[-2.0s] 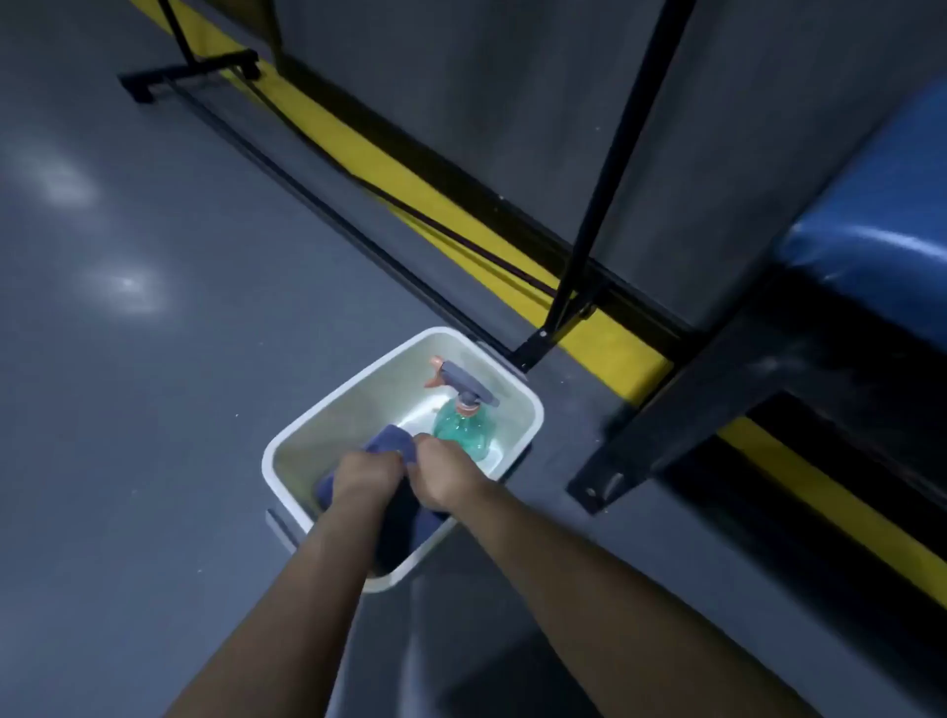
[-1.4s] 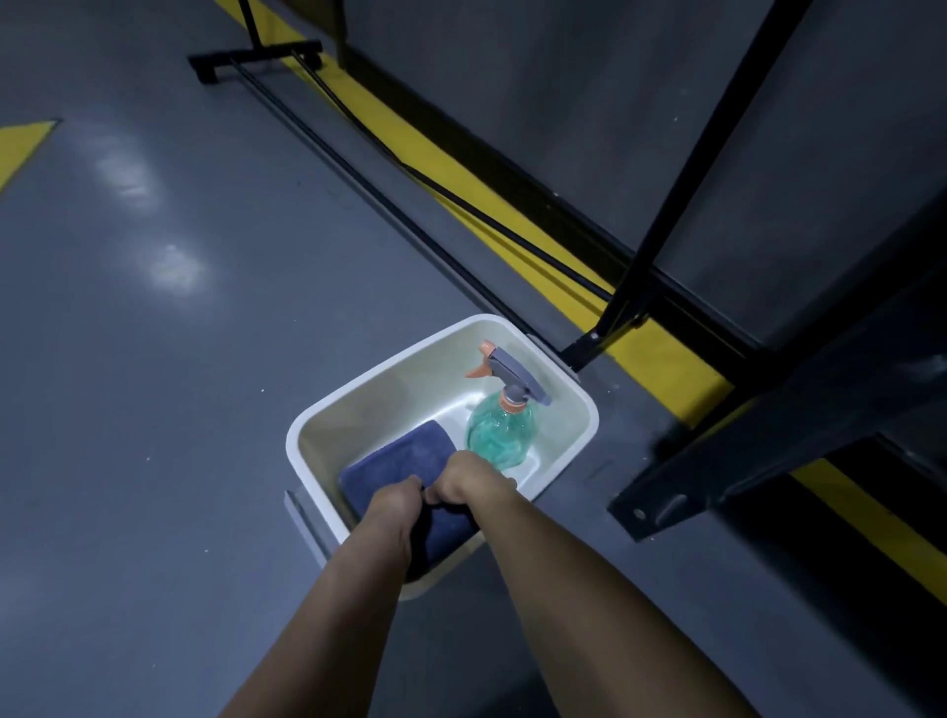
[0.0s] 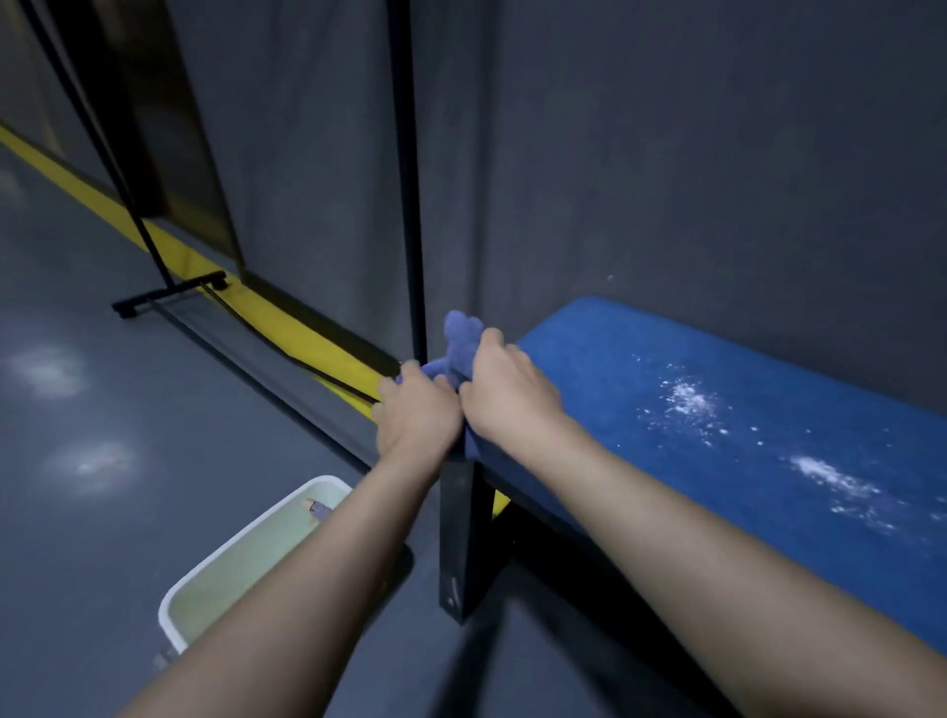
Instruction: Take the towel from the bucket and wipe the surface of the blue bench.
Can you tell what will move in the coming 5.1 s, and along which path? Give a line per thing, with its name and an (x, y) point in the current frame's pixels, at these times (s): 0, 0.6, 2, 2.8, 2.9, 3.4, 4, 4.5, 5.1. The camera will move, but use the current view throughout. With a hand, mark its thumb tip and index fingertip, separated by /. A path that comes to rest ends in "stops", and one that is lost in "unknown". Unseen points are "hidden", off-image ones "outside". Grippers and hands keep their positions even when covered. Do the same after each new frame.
purple-blue towel: (456, 370) (464, 391) (513, 378) (683, 329) (683, 329) (660, 375) (636, 437) (698, 442) (803, 366)
left hand: (433, 371)/(415, 364) (395, 389)/(418, 401) (437, 342)/(462, 360) (579, 397)/(548, 365) (578, 396)/(548, 366) (567, 394)/(553, 384) (567, 375)/(573, 379) (582, 386)/(580, 427) (704, 453)/(673, 413)
right hand: (450, 375)/(481, 344) (424, 450)/(403, 410) (474, 404)/(478, 380) (669, 328)/(678, 308) (675, 329)/(682, 307) (643, 374)/(643, 382) (605, 474)/(584, 431) (688, 471)/(665, 430) (785, 370)/(786, 347)

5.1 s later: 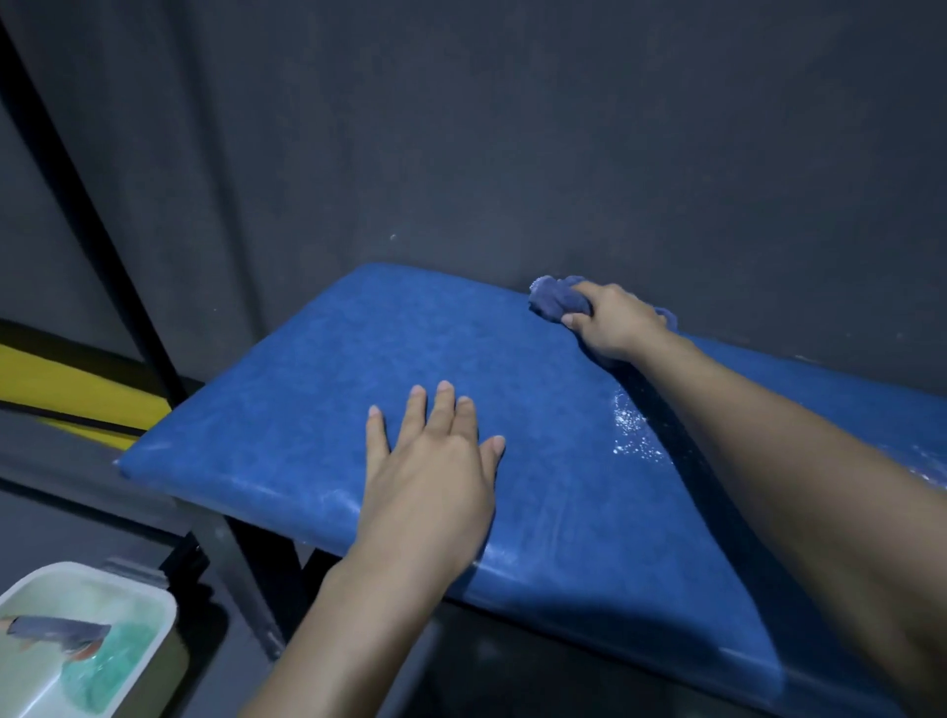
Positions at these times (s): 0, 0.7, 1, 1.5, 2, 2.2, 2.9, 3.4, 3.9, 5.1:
purple-blue towel: (580, 306) (541, 433) (578, 501) (348, 429) (292, 326) (364, 280) (290, 314) (281, 413) (467, 529) (729, 349)
left hand: (490, 424)/(460, 384) (411, 386)/(413, 352) (396, 361)/(417, 353) (188, 290)/(217, 282) (170, 334)/(184, 315) (218, 378)/(221, 365) (178, 379)/(181, 359) (54, 332)/(73, 290) (364, 363)/(362, 318) (608, 504)/(578, 450)
right hand: (566, 313)/(565, 290) (529, 482)/(505, 436) (572, 559)/(535, 510) (283, 497)/(258, 445) (230, 333)/(245, 319) (322, 279)/(335, 266) (231, 336)/(245, 317) (228, 480)/(179, 415) (433, 614)/(409, 622) (716, 364)/(693, 335)

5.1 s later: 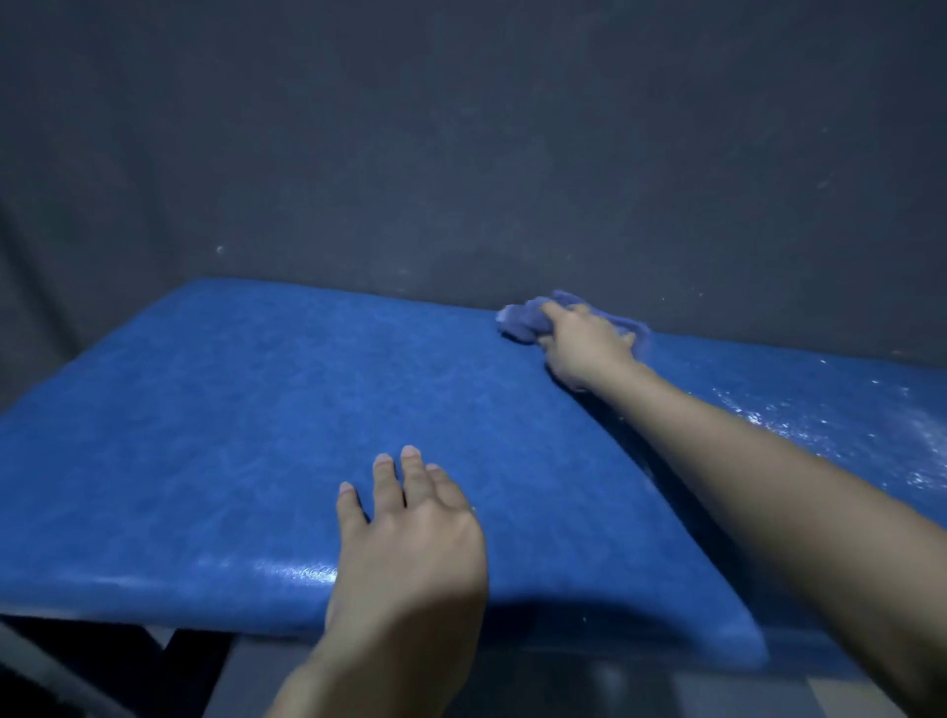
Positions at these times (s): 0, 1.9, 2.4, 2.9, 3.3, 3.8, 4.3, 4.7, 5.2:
purple-blue towel: (565, 326) (806, 521) (679, 385) (643, 344) (762, 355) (655, 418) (743, 533) (905, 537) (846, 472)
left hand: (440, 496)/(415, 447) outside/(587, 603) (727, 706)/(610, 604) (659, 552)/(639, 598) (699, 645)/(623, 585) (743, 660)/(597, 544) (684, 491)/(663, 463) (889, 626)/(802, 459) (875, 628)/(769, 422)
right hand: (555, 340)/(535, 316) (807, 603)/(695, 500) (637, 383)/(629, 363) (598, 344)/(599, 326) (712, 340)/(724, 335) (615, 439)/(597, 417) (690, 595)/(667, 550) (845, 564)/(811, 522) (782, 489)/(752, 445)

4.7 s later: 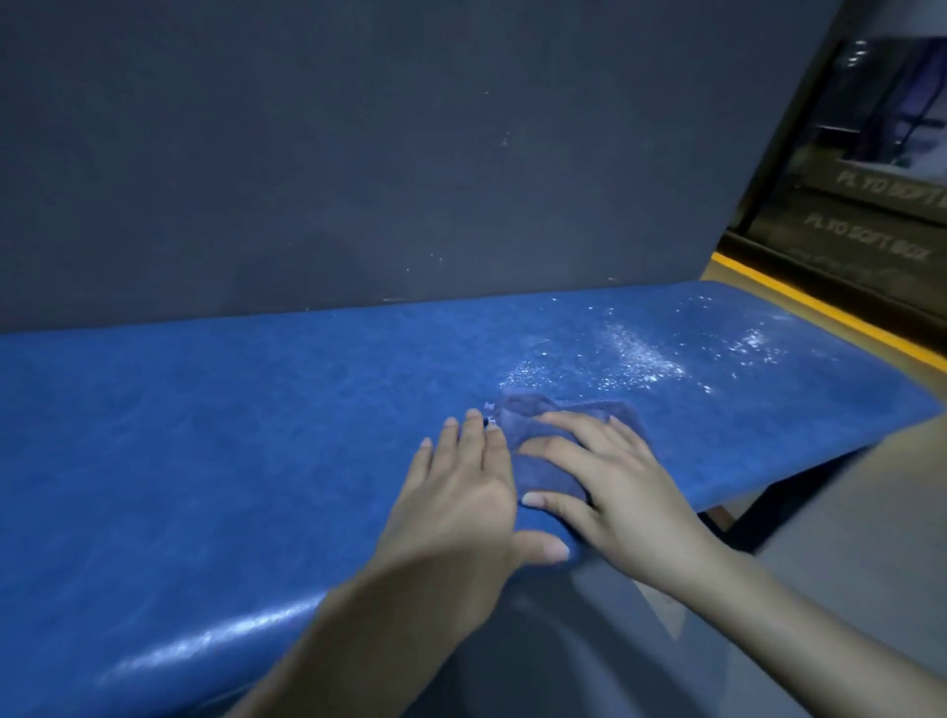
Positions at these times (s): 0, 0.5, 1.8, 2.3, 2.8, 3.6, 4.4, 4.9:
purple-blue towel: (562, 444) (537, 399) (555, 334) (526, 316) (732, 346) (738, 352) (737, 370) (688, 355)
left hand: (554, 523)/(494, 399) (560, 524)/(473, 372) (524, 429)/(471, 374) (513, 426)/(460, 386) (515, 450)/(475, 405) (660, 440)/(610, 362) (670, 432)/(612, 372) (572, 406)/(549, 352)
right hand: (516, 485)/(511, 452) (491, 429)/(471, 395) (510, 338)/(517, 317) (489, 314)/(495, 296) (708, 335)/(709, 320) (718, 349)/(715, 323) (691, 363)/(695, 346) (644, 327)/(655, 332)

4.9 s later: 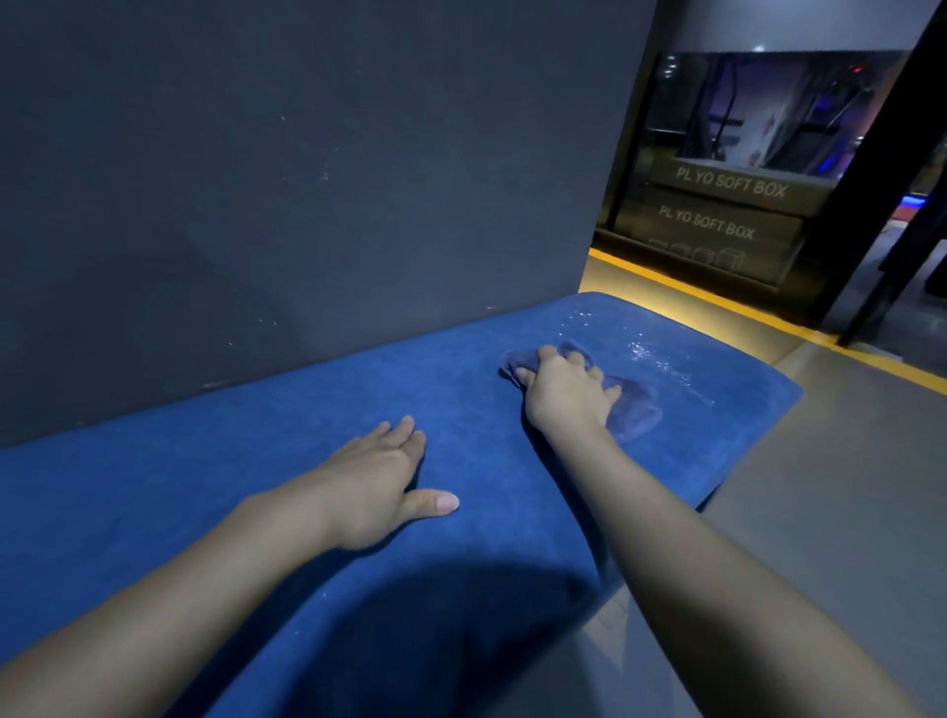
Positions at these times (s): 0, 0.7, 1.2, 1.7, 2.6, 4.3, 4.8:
purple-blue towel: (577, 391) (383, 397) (326, 506) (373, 605) (502, 435) (521, 323) (544, 314)
left hand: (455, 496)/(424, 422) (265, 528)/(221, 532) (175, 549)/(197, 475) (241, 540)/(201, 536) (477, 527)/(427, 454) (523, 390)/(481, 351) (554, 377)/(499, 320)
right hand: (527, 368)/(540, 368) (318, 415)/(316, 397) (232, 576)/(231, 542) (329, 703)/(290, 692) (441, 449)/(442, 420) (500, 329)/(501, 312) (516, 318)/(518, 301)

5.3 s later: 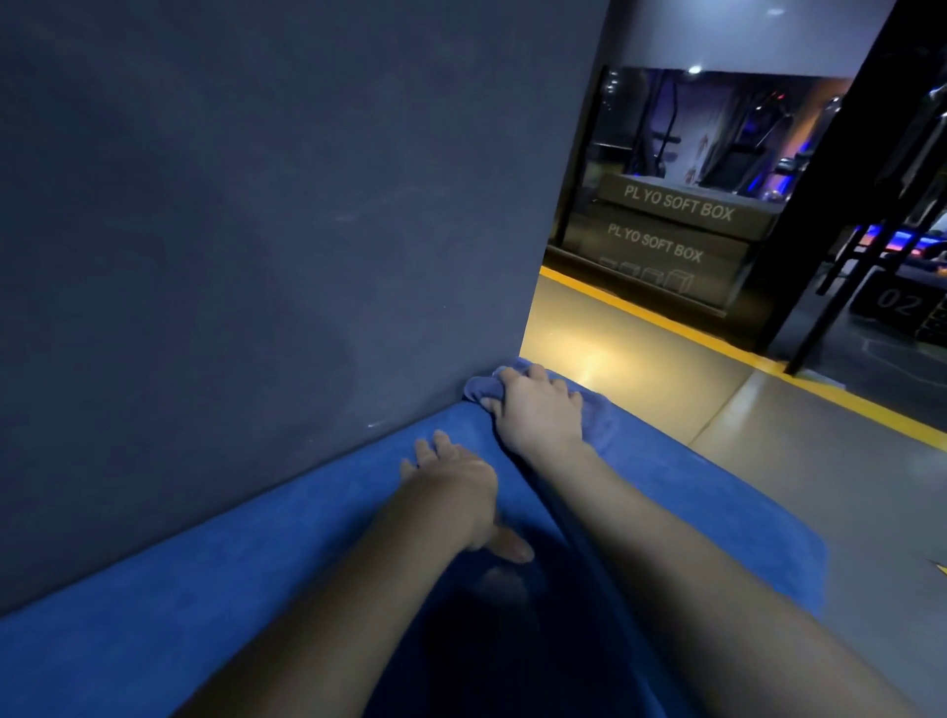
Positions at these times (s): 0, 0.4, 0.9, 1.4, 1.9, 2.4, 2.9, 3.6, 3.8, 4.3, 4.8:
purple-blue towel: (536, 403) (631, 401) (642, 416) (731, 478) (559, 484) (820, 534) (838, 566) (744, 512) (731, 491) (724, 457) (607, 405)
left hand: (528, 551)/(455, 440) (518, 558)/(449, 450) (521, 552)/(451, 455) (522, 543)/(456, 471) (538, 681)/(450, 515) (536, 679)/(448, 518) outside/(517, 552) outside/(602, 612) outside/(594, 566) (592, 670)/(592, 550) (590, 654)/(588, 556)
right hand: (490, 396)/(502, 384) (611, 395)/(615, 406) (623, 404)/(627, 411) (710, 454)/(708, 456) (509, 475)/(515, 465) (826, 551)/(797, 517) (852, 548)/(817, 517) (714, 503)/(699, 467) (687, 471)/(690, 457) (696, 443)/(702, 459) (582, 407)/(574, 388)

